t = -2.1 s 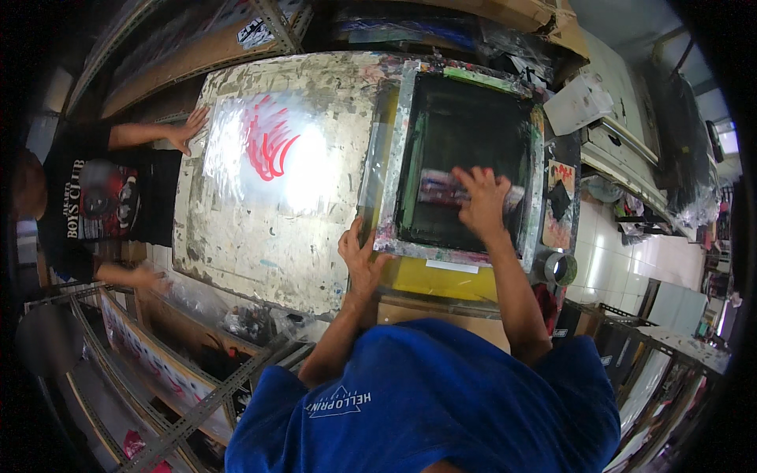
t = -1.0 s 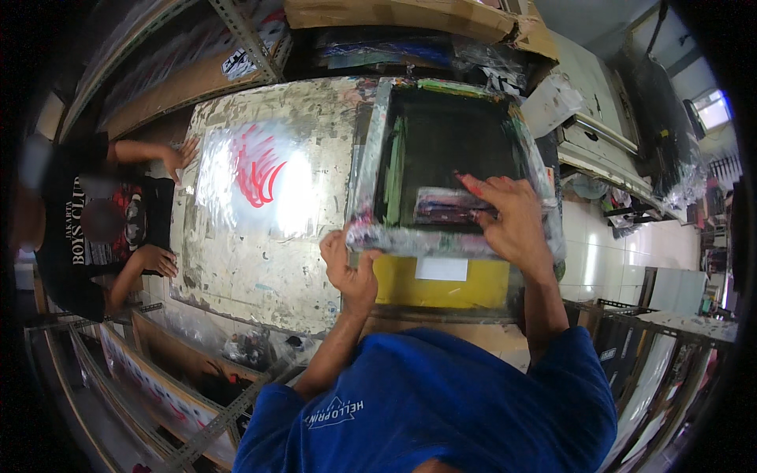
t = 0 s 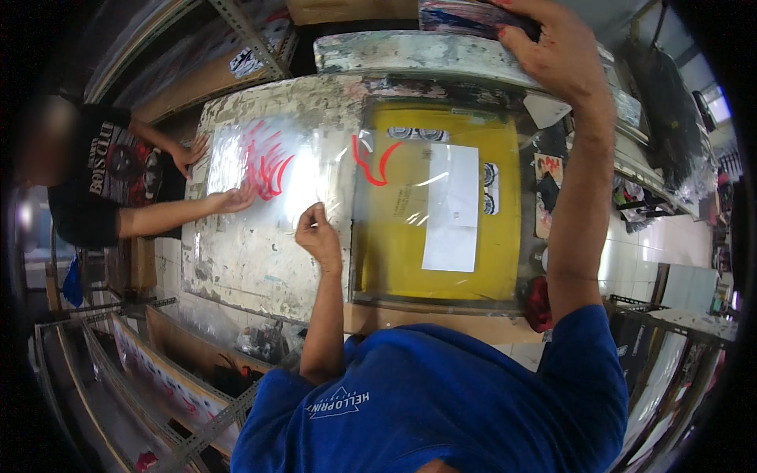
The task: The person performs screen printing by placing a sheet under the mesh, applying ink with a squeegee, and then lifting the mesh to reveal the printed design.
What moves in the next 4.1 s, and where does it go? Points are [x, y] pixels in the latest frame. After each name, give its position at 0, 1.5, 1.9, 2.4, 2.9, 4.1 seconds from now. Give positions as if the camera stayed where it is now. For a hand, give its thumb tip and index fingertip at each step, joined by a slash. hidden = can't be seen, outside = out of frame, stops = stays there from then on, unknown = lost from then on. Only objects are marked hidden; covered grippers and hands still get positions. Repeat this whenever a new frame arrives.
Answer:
ink-stained squeegee: [485, 18] [478, 12] [478, 15] [471, 22] [472, 199] [457, 91]
screen printing frame with dark mesh: [473, 61] [462, 51] [466, 52] [461, 63] [468, 171] [451, 174]
clear plastic sheet with red logo: [378, 183] [118, 364] hidden hidden hidden hidden
clear plastic sheet with red logo: [267, 180] [389, 199] [418, 184] [416, 183] hidden hidden
left hand: [319, 206]/[320, 206] [418, 222]/[409, 194] [449, 209]/[446, 180] [452, 205]/[446, 175] [370, 234]/[350, 212] [383, 265]/[364, 242]
right hand: [510, 31]/outside [506, 26]/outside [510, 24]/outside [508, 33]/[487, 6] [440, 209]/[440, 181] [457, 96]/[446, 76]

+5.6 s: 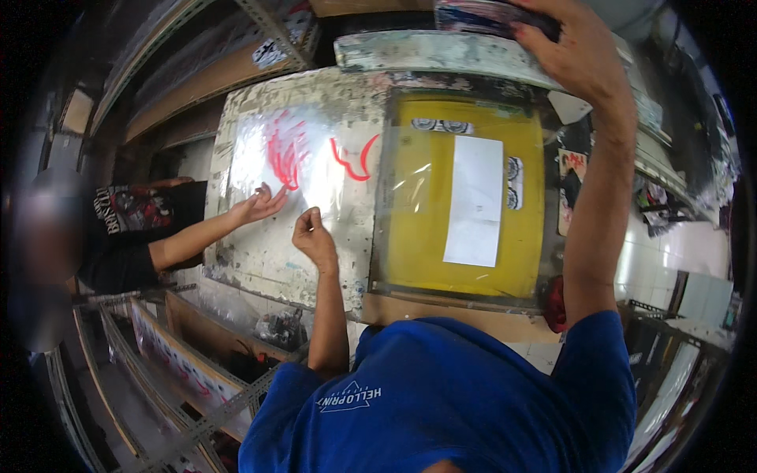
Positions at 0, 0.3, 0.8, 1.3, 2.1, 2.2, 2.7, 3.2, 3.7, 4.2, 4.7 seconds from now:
ink-stained squeegee: [497, 17] [501, 17] [501, 16] [495, 12] [490, 42] [502, 91] [482, 218] [484, 112] [485, 90] [500, 131] [496, 13]
screen printing frame with dark mesh: [491, 59] [485, 54] [489, 56] [486, 52] [478, 79] [484, 114] [474, 161] [474, 161] [473, 162] [488, 129] [489, 49]
clear plastic sheet with red logo: [349, 177] [256, 218] [256, 218] [256, 218] hidden hidden hidden hidden hidden hidden hidden
clear plastic sheet with red logo: [284, 160] [284, 160] [349, 191] [434, 175] [439, 172] [441, 188] [441, 188] [441, 188] [441, 188] [441, 188] [445, 175]
left hand: [312, 212]/[311, 212] [305, 214]/[293, 206] [385, 208]/[377, 196] [456, 207]/[456, 177] [465, 189]/[442, 150] [448, 192]/[404, 147] [421, 253]/[394, 223] [418, 257]/[394, 231] [415, 256]/[394, 233] [390, 181]/[355, 157] [406, 199]/[398, 197]
right hand: [522, 28]/outside [528, 29]/outside [533, 29]/[522, 3] [521, 22]/outside [520, 54]/[505, 19] [517, 102]/[505, 63] [475, 227]/[466, 197] [482, 121]/[469, 95] [486, 96]/[483, 72] [515, 152]/[502, 107] [529, 17]/outside

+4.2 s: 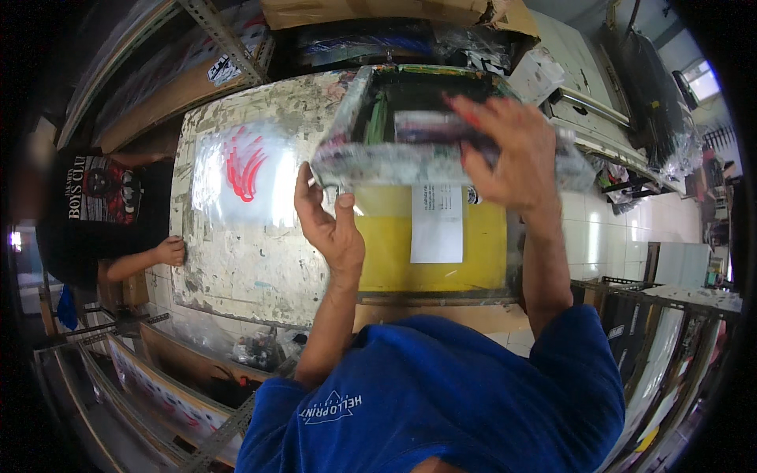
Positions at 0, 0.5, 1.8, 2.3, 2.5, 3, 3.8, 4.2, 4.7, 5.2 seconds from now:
ink-stained squeegee: [455, 129] [449, 13] [452, 5] [446, 7] [449, 9] [447, 15] [441, 213] [439, 115] [440, 89] [453, 150]
screen printing frame with dark mesh: [444, 128] [441, 50] [439, 43] [437, 47] [440, 48] [440, 54] [431, 162] [431, 162] [431, 163] [439, 135]
clear plastic sheet with red logo: [405, 199] [404, 177] [137, 314] [137, 314] hidden hidden hidden hidden hidden hidden
clear plastic sheet with red logo: [245, 179] [245, 179] [278, 201] [396, 183] [398, 177] [399, 178] hidden hidden hidden hidden
left hand: [349, 189]/[313, 168] [366, 205]/[358, 204] [317, 204]/[312, 198] [419, 211]/[414, 184] [422, 205]/[419, 179] [429, 200]/[423, 168] [382, 259]/[357, 236] [381, 263]/[357, 238] [382, 262]/[358, 239] [353, 201]/[307, 178]
right hand: [472, 148]/[456, 105] [482, 15]/outside [486, 22]/outside [483, 13]/outside [484, 18]/outside [486, 23]/[464, 1] [438, 224]/[421, 191] [438, 124]/[422, 97] [443, 92]/[435, 69] [465, 169]/[451, 122]

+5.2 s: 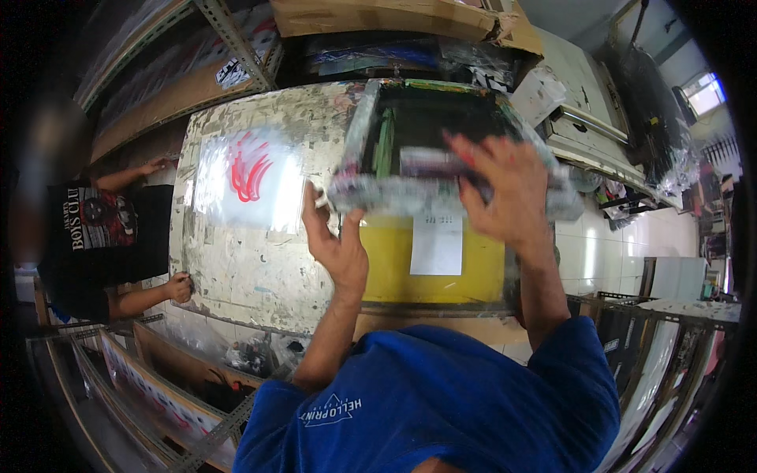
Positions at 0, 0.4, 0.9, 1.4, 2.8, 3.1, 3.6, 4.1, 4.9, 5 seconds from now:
ink-stained squeegee: [459, 164] [462, 33] [453, 27] [466, 24] [459, 30] [459, 33] [459, 39] [452, 172] [443, 123] [442, 111]
screen printing frame with dark mesh: [445, 149] [451, 72] [447, 69] [456, 63] [450, 70] [449, 74] [450, 76] [439, 154] [434, 179] [434, 179]
clear plastic sheet with red logo: hidden [402, 189] [352, 183] [238, 237] hidden hidden hidden hidden hidden hidden
clear plastic sheet with red logo: [248, 180] [248, 180] [248, 180] [248, 180] [402, 188] [404, 188] [400, 188] hidden hidden hidden
left hand: [359, 210]/[314, 186] [363, 222]/[351, 213] [310, 215]/[311, 214] [264, 227]/[250, 219] [435, 208]/[428, 180] [438, 207]/[430, 180] [441, 205]/[433, 178] [391, 228]/[342, 190] [384, 271]/[360, 249] [384, 272]/[360, 251]
right hand: [470, 183]/[459, 137] [485, 42]/[470, 14] [488, 35]/[469, 7] [486, 36]/[467, 7] [487, 43]/[470, 12] [489, 43]/[471, 17] [482, 49]/[480, 20] [461, 182]/[453, 148] [443, 132]/[429, 104] [443, 120]/[428, 95]

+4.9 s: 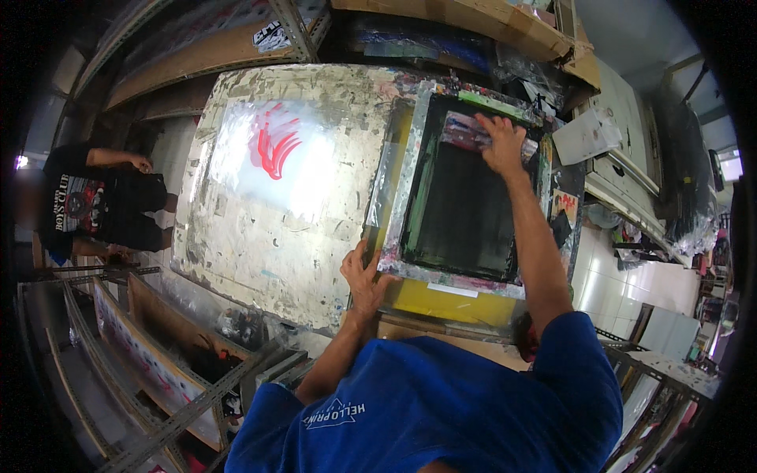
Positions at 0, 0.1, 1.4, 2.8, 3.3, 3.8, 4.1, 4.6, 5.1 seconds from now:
ink-stained squeegee: [488, 136] [489, 123] [548, 99] [551, 53] [546, 59] [544, 60] [531, 61] [496, 223] [470, 232]
screen printing frame with dark mesh: [468, 192] [468, 192] [525, 124] [515, 80] [515, 92] [514, 90] [502, 92] [485, 182] [473, 188]
clear plastic sheet with red logo: hidden hidden [440, 204] [167, 327] hidden hidden hidden hidden hidden
clear plastic sheet with red logo: [274, 160] [274, 160] [274, 160] [278, 159] [419, 206] [444, 202] [437, 201] hidden hidden
left hand: [400, 276]/[379, 250] [399, 277]/[379, 251] [394, 217]/[386, 208] [316, 191]/[314, 187] [440, 234]/[440, 207] [462, 231]/[466, 202] [462, 228]/[465, 199] [417, 251]/[373, 202] [398, 274]/[379, 248]
right hand: [486, 146]/[478, 114] [489, 132]/[480, 103] [553, 112]/[556, 72] [569, 74]/[571, 41] [571, 81]/[565, 52] [572, 77]/[562, 47] [568, 81]/[559, 51] [503, 228]/[502, 197] [466, 242]/[458, 209]

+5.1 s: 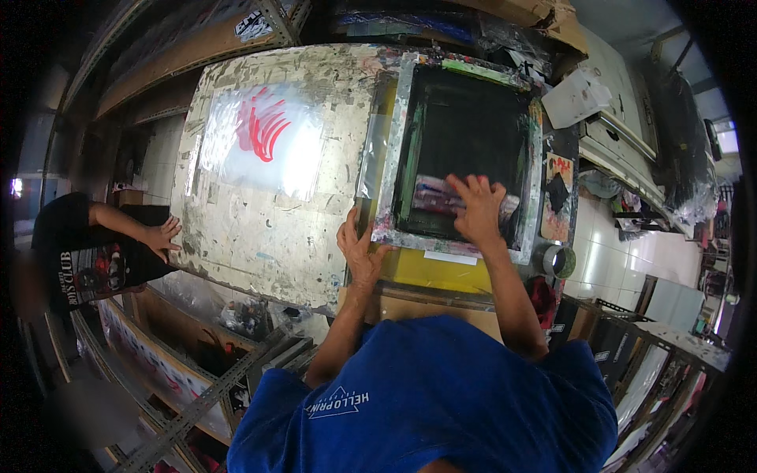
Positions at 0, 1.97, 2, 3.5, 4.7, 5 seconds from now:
ink-stained squeegee: [465, 199] [510, 24] [510, 23] [524, 7] [521, 13] [514, 34]
screen printing frame with dark mesh: [465, 154] [518, 59] [522, 57] [505, 42] [524, 54] [514, 81]
clear plastic sheet with red logo: hidden [454, 171] [455, 163] [159, 382] hidden hidden
clear plastic sheet with red logo: [263, 142] [263, 142] [263, 142] [317, 163] [426, 166] [430, 167]
left hand: [394, 247]/[373, 220] [375, 175]/[375, 181] [369, 173]/[372, 180] [353, 178]/[350, 172] [468, 202]/[466, 171] [467, 187]/[439, 140]
right hand: [462, 210]/[450, 176] [551, 28]/outside [550, 27]/outside [560, 30]/outside [556, 30]/[531, 1] [543, 54]/[534, 19]

